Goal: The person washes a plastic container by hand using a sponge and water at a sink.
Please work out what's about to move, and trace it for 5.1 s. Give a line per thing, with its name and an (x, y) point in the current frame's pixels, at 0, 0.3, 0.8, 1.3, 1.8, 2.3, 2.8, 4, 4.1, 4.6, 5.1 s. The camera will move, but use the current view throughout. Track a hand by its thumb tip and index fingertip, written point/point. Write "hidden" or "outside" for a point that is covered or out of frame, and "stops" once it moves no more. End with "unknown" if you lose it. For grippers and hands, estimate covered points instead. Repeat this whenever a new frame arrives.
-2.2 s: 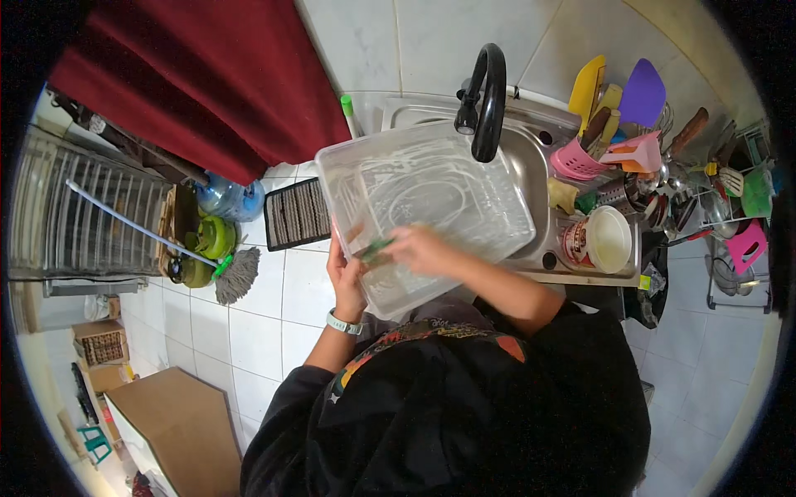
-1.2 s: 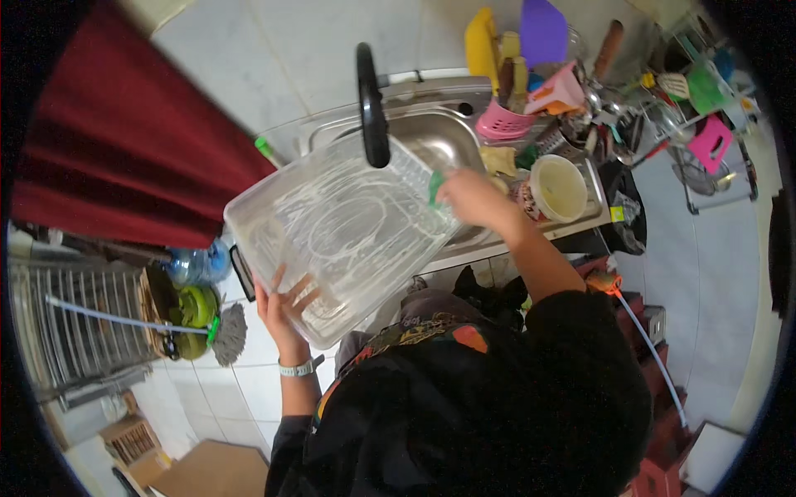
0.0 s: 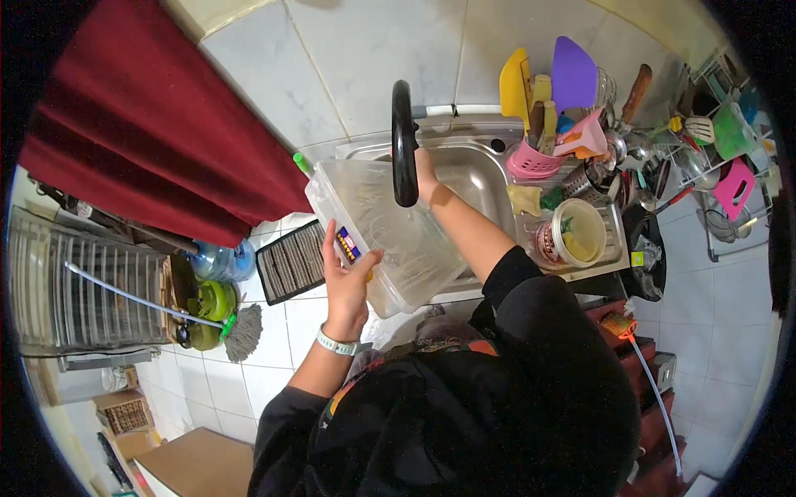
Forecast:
clear plastic container: (386, 234) (394, 233) (432, 203) (443, 218) (448, 216) (454, 218) (443, 218) (407, 201) stops
left hand: (383, 251)/(343, 217) (395, 235)/(346, 221) (420, 201)/(384, 176) (418, 221)/(419, 191) (370, 170)/(371, 168) (374, 191)/(388, 191) (355, 184)/(373, 182) (428, 208)/(364, 166) (438, 210)/(368, 164) (383, 200)/(361, 187) (380, 182)/(382, 183)
right hand: (399, 147)/(409, 157) (413, 215)/(410, 213) (468, 204)/(467, 195) (492, 211)/(489, 206) (495, 222)/(494, 213) (509, 229)/(510, 220) (496, 227)/(495, 218) (435, 161)/(425, 165) (436, 161)/(426, 166) (438, 179)/(432, 186) (449, 201)/(443, 202)

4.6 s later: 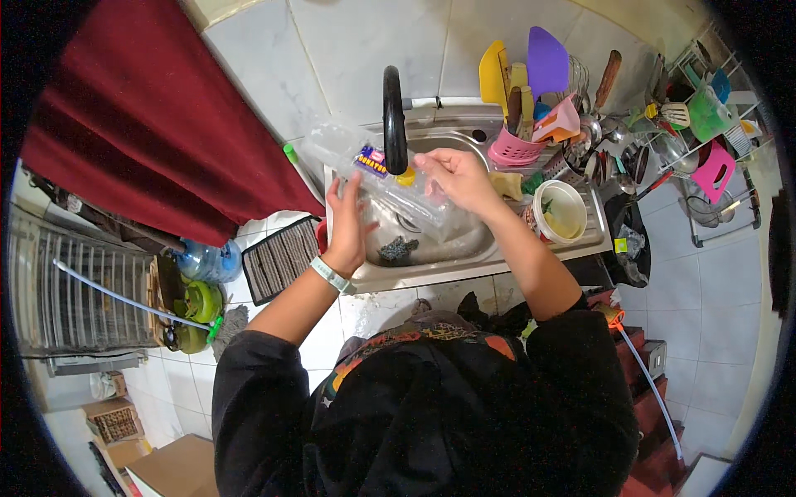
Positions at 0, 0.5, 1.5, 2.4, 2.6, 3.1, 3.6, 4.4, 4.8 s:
clear plastic container: (388, 184) (392, 187) (377, 169) (392, 183) (395, 193) (405, 227) (406, 233) (408, 230) (398, 228)
left hand: (368, 179)/(346, 173) (365, 164)/(366, 170) (345, 157)/(347, 149) (317, 155)/(320, 157) (322, 155)/(334, 165) (349, 198)/(344, 199) (344, 211)/(336, 210) (351, 204)/(350, 204) (347, 210)/(333, 205)
right hand: (419, 159)/(414, 167) (430, 179)/(425, 183) (404, 137)/(389, 143) (442, 161)/(431, 154) (442, 198)/(432, 180) (376, 187)/(372, 199) (359, 188)/(360, 193) (372, 187)/(372, 186) (394, 192)/(403, 193)

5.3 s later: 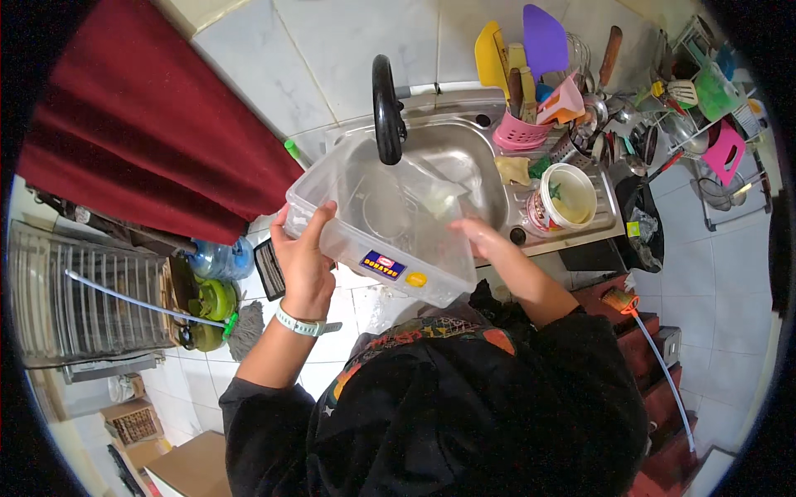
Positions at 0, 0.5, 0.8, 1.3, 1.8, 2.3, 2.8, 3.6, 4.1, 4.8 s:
clear plastic container: (383, 221) (400, 225) (388, 231) (346, 237) (315, 231) (258, 265) (308, 232) (394, 241) (304, 273) (320, 213)
left hand: (333, 206)/(297, 202) (311, 200)/(303, 176) (293, 213)/(280, 188) (238, 236)/(238, 155) (235, 226)/(219, 171) (137, 274)/(141, 264) (169, 255)/(183, 254) (246, 252)/(262, 254) (219, 319)/(229, 305) (255, 278)/(272, 265)
right hand: (447, 224)/(442, 219) (452, 230)/(443, 235) (449, 236)/(435, 243) (440, 250)/(414, 248) (416, 240)/(393, 249) (403, 222)/(392, 215) (402, 179)/(388, 177) (491, 177)/(484, 181) (416, 209)/(404, 196) (407, 157)/(394, 166)

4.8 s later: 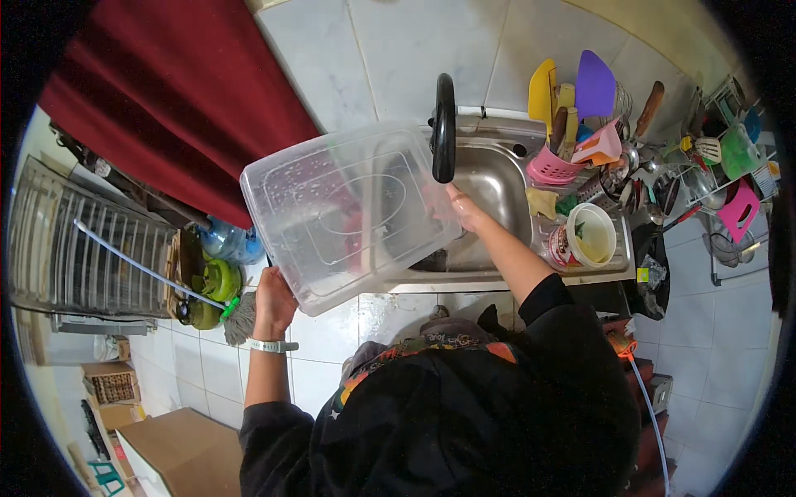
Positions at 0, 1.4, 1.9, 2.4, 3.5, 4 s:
clear plastic container: (351, 214) (432, 212) (437, 215) (439, 214) (425, 216) (450, 234)
left hand: (274, 267)/(294, 257) (385, 225)/(391, 217) (404, 222)/(375, 197) (401, 224)/(373, 181) (358, 203)/(367, 204) (353, 212)/(373, 219)
right hand: (443, 173)/(427, 181) (439, 187)/(429, 192) (404, 192)/(401, 204) (413, 194)/(408, 205) (497, 200)/(495, 207) (549, 213)/(532, 222)

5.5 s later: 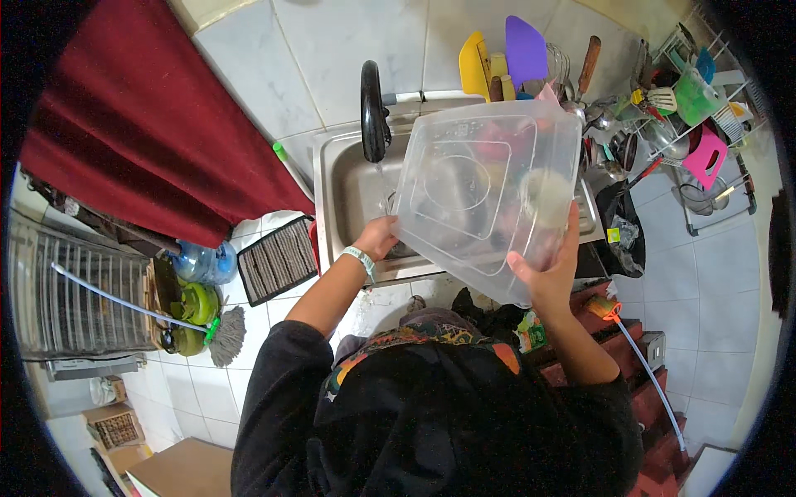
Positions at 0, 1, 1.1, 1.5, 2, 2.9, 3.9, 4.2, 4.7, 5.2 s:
clear plastic container: (489, 196) (506, 212) (493, 222) (452, 241) (443, 243) (436, 244) (452, 230) (453, 222) (445, 215) (431, 201)
left hand: (394, 216)/(404, 217) (386, 194)/(394, 193) (383, 189)/(394, 187) (353, 178)/(373, 184) (353, 194)/(369, 199) (365, 208)/(369, 178) (377, 206)/(383, 202) (386, 213)/(392, 209) (389, 211)/(391, 209) (371, 223)/(377, 225)
right hand: (511, 255)/(572, 201) (555, 317)/(590, 263) (554, 319)/(589, 266) (531, 305)/(533, 258) (535, 207)/(535, 176) (522, 198)/(499, 200) (522, 201)/(513, 180) (519, 202)/(515, 177) (506, 209)/(515, 177) (478, 209)/(500, 175)

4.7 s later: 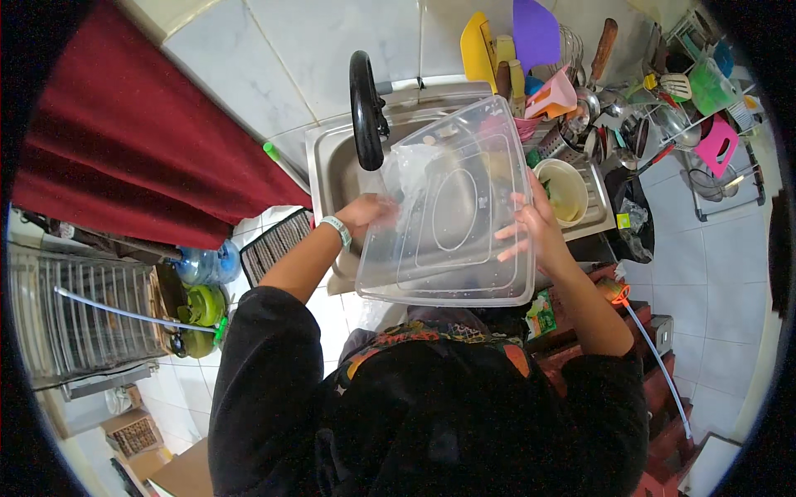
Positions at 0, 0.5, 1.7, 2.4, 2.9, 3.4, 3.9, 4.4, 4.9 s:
clear plastic container: (453, 211) (437, 197) (429, 225) (440, 259) (474, 269) (478, 253) (448, 244) (422, 234) (444, 210)
left hand: (392, 206)/(395, 202) (375, 220)/(381, 220) (345, 209)/(347, 219) (329, 223)/(344, 230) (375, 195)/(396, 196) (390, 178)/(411, 186) (348, 184)/(375, 183) (337, 209)/(358, 215) (364, 215)/(373, 208)
right hand: (519, 209)/(527, 171) (488, 208)/(511, 169) (524, 177)/(497, 191) (547, 206)/(512, 220) (577, 264)/(535, 253) (578, 265)/(548, 250) (554, 246)/(520, 230) (505, 240)/(495, 228) (504, 241)/(531, 190)

